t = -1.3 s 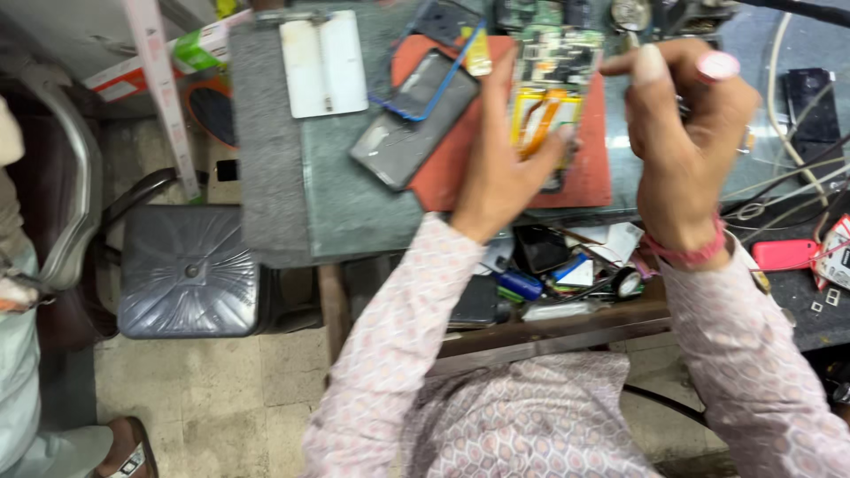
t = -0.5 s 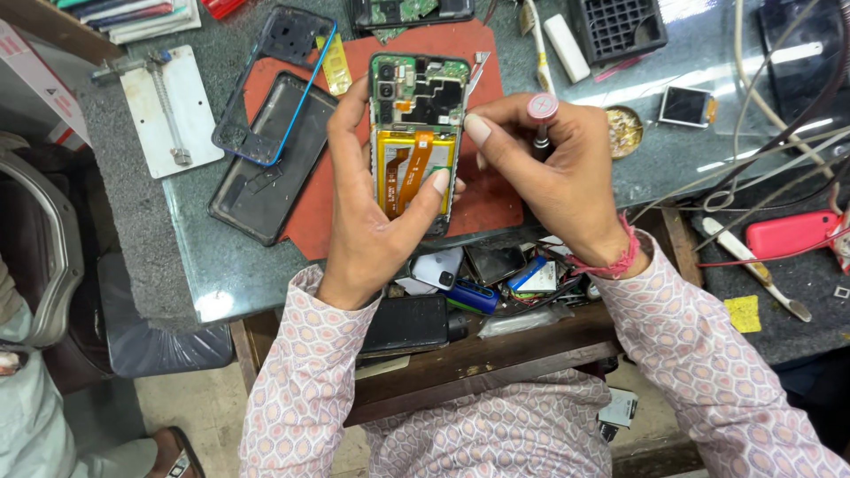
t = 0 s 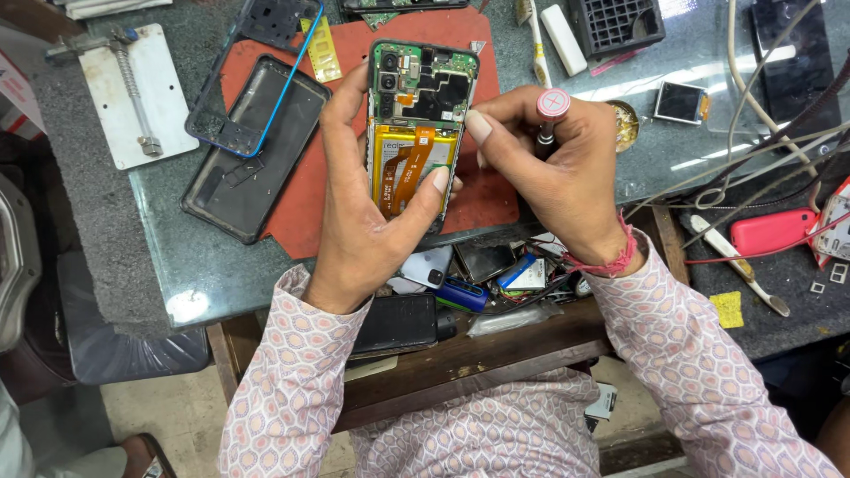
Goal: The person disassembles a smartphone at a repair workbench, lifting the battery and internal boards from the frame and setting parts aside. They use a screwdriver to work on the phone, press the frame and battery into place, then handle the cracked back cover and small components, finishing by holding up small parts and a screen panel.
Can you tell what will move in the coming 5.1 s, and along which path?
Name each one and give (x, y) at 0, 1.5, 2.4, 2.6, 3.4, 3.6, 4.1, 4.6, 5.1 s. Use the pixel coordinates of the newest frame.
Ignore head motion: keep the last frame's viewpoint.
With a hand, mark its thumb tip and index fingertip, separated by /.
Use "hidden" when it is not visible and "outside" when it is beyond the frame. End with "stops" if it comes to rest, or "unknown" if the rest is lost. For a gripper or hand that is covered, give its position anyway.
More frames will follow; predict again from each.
opened smartphone with yellow battery: (417, 133) (422, 138) (415, 152) (425, 164) (413, 171) stops
silver screwdriver with red cap: (547, 127) (535, 129) (517, 85) (531, 83) (520, 84) (522, 88) hidden hidden hidden
left hand: (435, 178)/(370, 77) (435, 177)/(372, 83) (403, 180)/(354, 96) (410, 207)/(357, 121) (289, 163)/(262, 109) (366, 176)/(335, 113) (398, 189)/(314, 114) (389, 190)/(302, 119) (384, 188)/(292, 119)
right hand: (481, 122)/(475, 126) (478, 113)/(478, 142) (517, 94)/(503, 53) (523, 85)/(518, 51) (522, 93)/(507, 55) (517, 90)/(506, 57) (477, 27)/(470, 20) (390, 60)/(378, 51) (356, 77)/(330, 44)

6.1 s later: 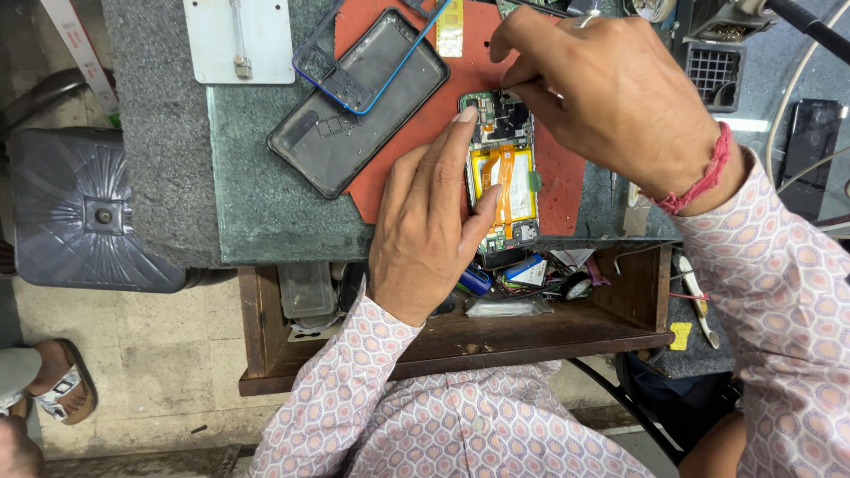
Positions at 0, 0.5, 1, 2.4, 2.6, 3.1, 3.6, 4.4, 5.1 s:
blue-edged phone mid-frame: (372, 29) (372, 29) (372, 29) (372, 29) (372, 29) (372, 29) (372, 29) (403, 82) (512, 163)
left hand: (499, 189)/(461, 113) (496, 188)/(465, 115) (496, 183)/(464, 115) (503, 189)/(469, 122) (473, 195)/(464, 154) (508, 232)/(507, 177) (417, 150)/(404, 103) (415, 201)/(397, 175) (524, 296)/(522, 273)
right hand: (515, 83)/(509, 45) (521, 97)/(528, 86) (531, 112)/(525, 89) (566, 142)/(536, 101) (664, 151)/(712, 100) (604, 232)/(627, 207) (619, 226)/(628, 206) (599, 250)/(649, 220) (526, 266)/(609, 189)

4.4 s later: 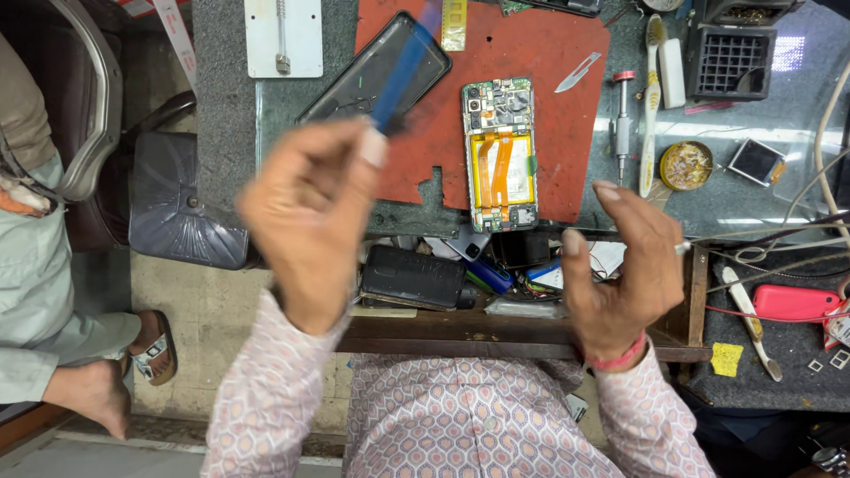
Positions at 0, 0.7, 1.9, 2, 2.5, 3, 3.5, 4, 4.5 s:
blue-edged phone mid-frame: (404, 69) (513, 149) (504, 223) (481, 233) (351, 249) (350, 242) (462, 123) (471, 123) (473, 126)
left hand: (373, 147)/(360, 125) (503, 265)/(503, 244) (460, 268)/(486, 154) (432, 273)/(457, 147) (277, 274)/(334, 171) (258, 230)/(345, 176) (445, 122)/(427, 40) (509, 132)/(508, 110) (505, 134)/(506, 118)
right hand: (568, 217)/(612, 183) (494, 228)/(570, 152) (589, 212)/(481, 252) (554, 215)/(461, 260) (367, 85)/(358, 74) (353, 74)/(354, 70) (525, 110)/(530, 109) (531, 117)/(560, 124) (520, 133)/(539, 126)

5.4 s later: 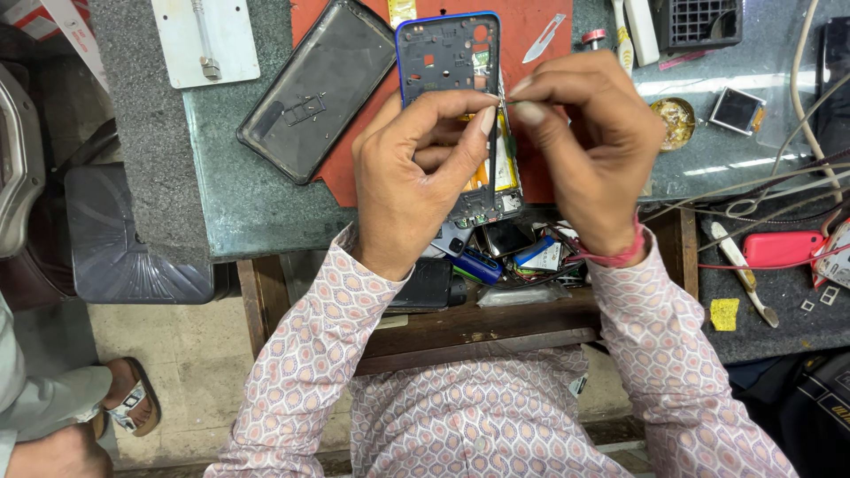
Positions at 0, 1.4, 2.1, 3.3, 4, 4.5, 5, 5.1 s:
blue-edged phone mid-frame: (449, 117) (446, 112) (446, 114) (446, 113) (439, 111) (440, 110) (464, 125) (472, 124)
left hand: (485, 121)/(487, 103) (480, 122)/(483, 102) (481, 124)/(485, 98) (485, 129)/(487, 106) (480, 121)/(481, 104) (480, 121)/(478, 108) (466, 107)/(443, 27) (471, 104)/(419, 10)
right hand: (526, 103)/(531, 94) (504, 120)/(517, 107) (503, 121)/(517, 115) (510, 124)/(524, 117) (505, 114)/(519, 102) (506, 120)/(515, 115) (525, 100)/(538, 100) (525, 99)/(536, 97)

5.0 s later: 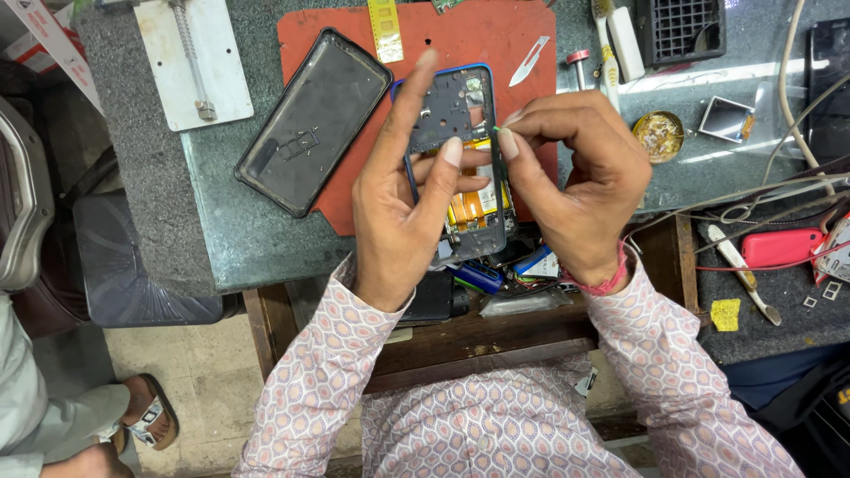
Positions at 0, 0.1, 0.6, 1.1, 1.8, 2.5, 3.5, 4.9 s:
blue-edged phone mid-frame: (450, 165) (458, 164) (461, 184) (477, 197) (503, 202) (510, 211) (500, 202) (310, 325)
tiny green component: (498, 129) (495, 128) (496, 129) (514, 142) (520, 149) hidden hidden hidden
left hand: (451, 148)/(425, 74) (456, 146)/(401, 60) (466, 187)/(418, 140) (497, 217)/(440, 81) (504, 250)/(468, 107) (514, 270)/(487, 124) (503, 257)/(476, 114) (232, 379)/(240, 245)
right hand: (510, 135)/(522, 136) (509, 136)/(519, 134) (502, 140)/(515, 140) (533, 150)/(536, 141) (537, 159)/(539, 146) (535, 165)/(537, 151) (529, 157)/(534, 136) (399, 64)/(389, 43)

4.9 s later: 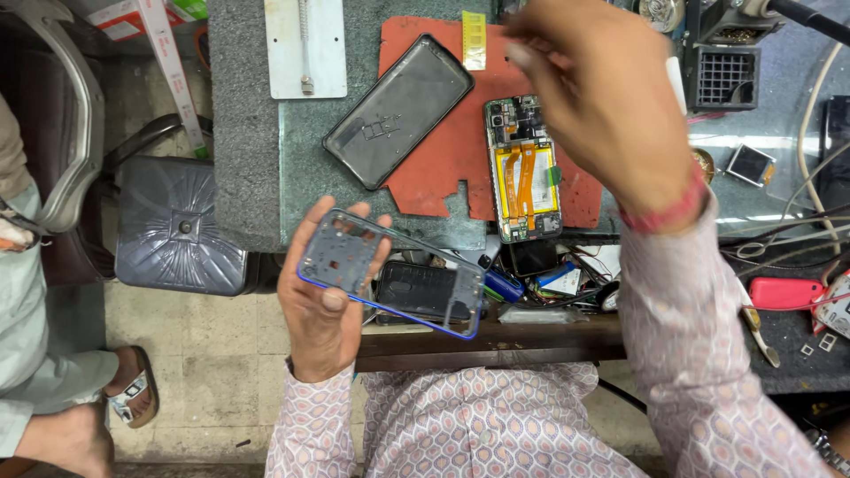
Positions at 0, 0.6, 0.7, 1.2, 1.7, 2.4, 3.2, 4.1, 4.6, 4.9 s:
opened smartphone with yellow battery: (523, 169) (518, 165) (521, 163) (532, 149) (540, 147) (553, 187) (506, 231) (503, 218) (492, 231) (483, 231)
blue-edged phone mid-frame: (390, 272) (436, 256) (437, 260) (446, 265) (457, 268) (488, 260) (493, 254) (498, 260) (490, 258) (487, 252)
left hand: (336, 297)/(330, 199) (393, 277)/(375, 184) (394, 281)/(378, 188) (402, 279)/(391, 186) (414, 277)/(405, 189) (458, 248)/(445, 177) (475, 240)/(451, 176) (479, 243)/(454, 183) (475, 237)/(452, 178) (473, 235)/(451, 176)
right hand: (524, 58)/(522, 40) (547, 224)/(572, 191) (543, 228)/(563, 194) (578, 201)/(562, 191) (589, 198)/(583, 154) (625, 232)/(586, 172) (564, 282)/(533, 220) (565, 276)/(536, 218) (550, 289)/(525, 227) (546, 293)/(518, 234)

